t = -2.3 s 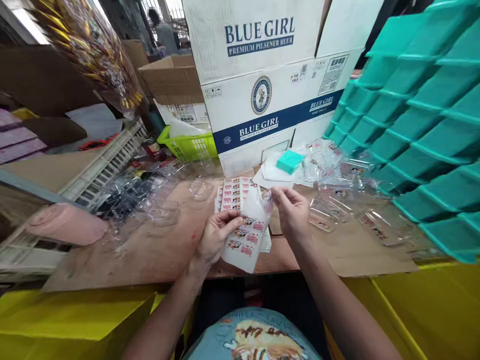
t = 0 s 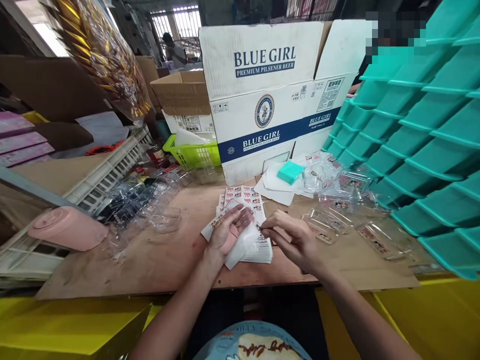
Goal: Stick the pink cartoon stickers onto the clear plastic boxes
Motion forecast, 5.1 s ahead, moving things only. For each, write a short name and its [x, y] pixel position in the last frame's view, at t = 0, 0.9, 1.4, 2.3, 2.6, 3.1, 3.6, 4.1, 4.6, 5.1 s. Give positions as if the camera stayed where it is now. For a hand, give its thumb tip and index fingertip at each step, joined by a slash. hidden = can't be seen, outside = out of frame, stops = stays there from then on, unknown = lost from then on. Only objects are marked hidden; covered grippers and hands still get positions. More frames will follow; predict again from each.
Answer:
white sheet of pink stickers: [234, 238] [222, 219] stops
clear plastic box: [240, 216] [248, 218] [247, 217] [247, 217] [248, 215] [250, 221] [249, 218] stops
pink cartoon sticker: [262, 231] [254, 223] stops
left hand: [242, 213]/[243, 207] [261, 232]/[259, 224] [259, 231]/[258, 223] [257, 231]/[255, 222] [257, 231]/[255, 222] [256, 230]/[253, 219] [256, 229]/[253, 219] [258, 232]/[257, 222] stops
right hand: [266, 234]/[262, 238] [265, 228]/[265, 233] [263, 227]/[263, 232] [258, 225]/[259, 230] [257, 222]/[259, 231] [261, 223]/[259, 228] [261, 220]/[262, 227] [257, 223]/[260, 232] stops

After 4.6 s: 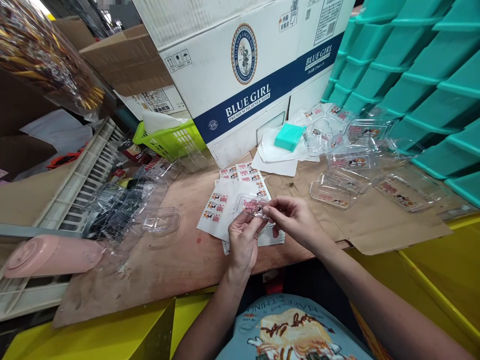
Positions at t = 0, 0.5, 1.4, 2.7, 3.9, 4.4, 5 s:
white sheet of pink stickers: [217, 211] [217, 211] [217, 211] [253, 233] [259, 221] [224, 214] [190, 224]
pink cartoon sticker: hidden hidden hidden hidden [260, 190] [256, 186] [233, 192]
left hand: [264, 217]/[261, 208] [266, 217]/[261, 208] [252, 209]/[254, 206] [255, 220]/[252, 215] [239, 217]/[240, 216] [259, 217]/[260, 199] [173, 203]/[177, 209]
right hand: [261, 209]/[265, 216] [263, 208]/[266, 216] [287, 205]/[295, 199] [260, 204]/[250, 190] [267, 182]/[265, 191] [265, 186]/[258, 186] [248, 216]/[239, 195]

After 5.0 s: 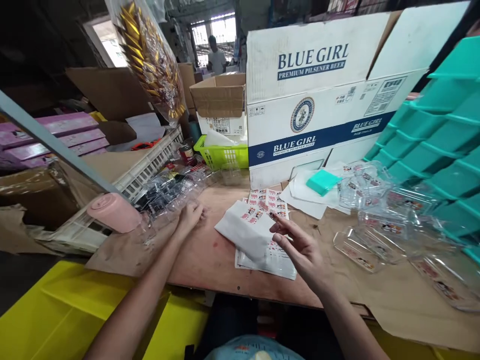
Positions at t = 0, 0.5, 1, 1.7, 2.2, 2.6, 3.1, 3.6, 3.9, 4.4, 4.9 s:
white sheet of pink stickers: [246, 228] [246, 228] [246, 228] [246, 228] [246, 228] [246, 228] [246, 228] [240, 218] [272, 233] [266, 232] [270, 231]
clear plastic box: [191, 213] [265, 221] [271, 227] [271, 229] [270, 228] [263, 224] [301, 228] hidden hidden hidden hidden
pink cartoon sticker: [266, 210] [287, 223] [276, 233] [273, 233] [272, 232] [269, 230] [293, 235] hidden hidden hidden hidden
pink cartoon sticker: hidden [225, 217] [225, 217] [225, 217] [225, 217] [225, 217] [225, 217] [251, 215] [282, 222] [286, 218] [290, 214]
pink cartoon sticker: hidden [225, 225] [225, 225] [225, 225] [225, 225] [225, 225] [225, 225] [261, 231] [286, 235] [283, 232] [280, 228]
left hand: [208, 203]/[209, 209] [262, 221]/[266, 219] [280, 238]/[280, 229] [277, 240]/[278, 230] [273, 236]/[273, 231] [262, 228]/[267, 226] [278, 237]/[282, 231] [250, 237]/[258, 229] [267, 232]/[259, 216] [264, 228]/[262, 217] [260, 225]/[256, 218]
right hand: [274, 234]/[271, 215] [313, 256]/[299, 231] [299, 261]/[286, 241] [293, 257]/[280, 238] [290, 253]/[278, 235] [282, 248]/[282, 231] [308, 237]/[316, 207] [290, 215]/[288, 204] [280, 220]/[276, 210] [272, 228]/[270, 224] [301, 210]/[294, 218]

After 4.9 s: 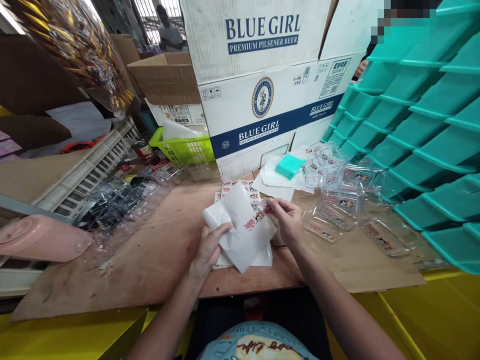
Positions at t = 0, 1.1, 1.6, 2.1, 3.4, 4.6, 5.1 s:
white sheet of pink stickers: [241, 227] [218, 208] stops
clear plastic box: hidden hidden hidden [205, 176] [254, 225] stops
pink cartoon sticker: [259, 205] [253, 204] [317, 169] [269, 165] [258, 228] stops
pink cartoon sticker: [253, 220] hidden [229, 209] stops
left hand: [231, 222]/[228, 214] [249, 229]/[252, 212] [210, 167]/[215, 159] [201, 175]/[200, 184] [261, 235]/[257, 225] [256, 234]/[261, 227] [249, 224]/[256, 226]
right hand: [270, 200]/[264, 208] [260, 199]/[258, 204] [260, 210]/[296, 181] [231, 217]/[266, 177] [291, 288]/[271, 235] [282, 272]/[266, 236] [276, 267]/[266, 233]

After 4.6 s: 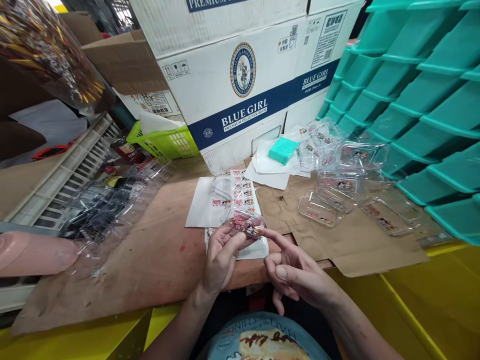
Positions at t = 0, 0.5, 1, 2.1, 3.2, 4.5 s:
white sheet of pink stickers: [209, 203] [209, 203] [209, 203] [207, 205] [226, 225] [227, 199]
clear plastic box: [227, 188] [227, 188] [227, 188] [158, 213] [157, 221] [157, 221]
pink cartoon sticker: [220, 203] [220, 203] [220, 203] [217, 204] hidden [277, 203]
left hand: [246, 230]/[251, 222] [237, 220]/[246, 220] [235, 219]/[243, 217] [178, 213]/[172, 199] [230, 228]/[224, 214] [212, 209]/[190, 194]
right hand: [276, 269]/[259, 230] [268, 265]/[259, 227] [264, 255]/[255, 222] [216, 229]/[221, 203] [239, 232]/[236, 228] [290, 194]/[288, 198]

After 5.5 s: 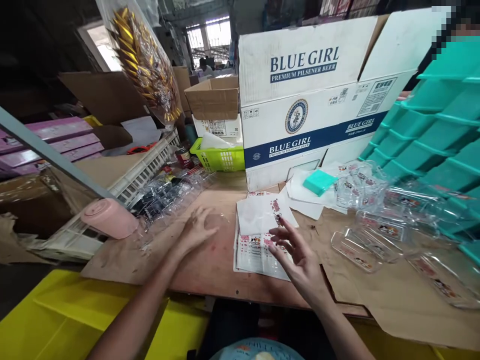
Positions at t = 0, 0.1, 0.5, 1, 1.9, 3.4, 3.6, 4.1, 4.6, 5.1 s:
clear plastic box: [212, 224] [245, 242] [261, 235] [269, 238] [270, 238] [271, 235] stops
pink cartoon sticker: [277, 212] [277, 198] [286, 202] [272, 243] [270, 245] [270, 239] [270, 239] [272, 238] [271, 240] [268, 238]
left hand: [219, 225]/[218, 206] [238, 246]/[243, 221] [254, 236]/[262, 235] [274, 248]/[273, 240] [274, 251]/[275, 240] [265, 235]/[269, 234] [267, 235]/[270, 235] [267, 234]/[271, 235] [266, 234]/[268, 235] [263, 233]/[265, 233]
right hand: [273, 243]/[280, 214] [256, 253]/[275, 209] [271, 240]/[292, 206] [300, 276]/[280, 249] [292, 269]/[277, 247] [270, 267]/[277, 237] [272, 266]/[279, 238] [273, 266]/[291, 235] [267, 272]/[266, 236] [279, 279]/[278, 241]

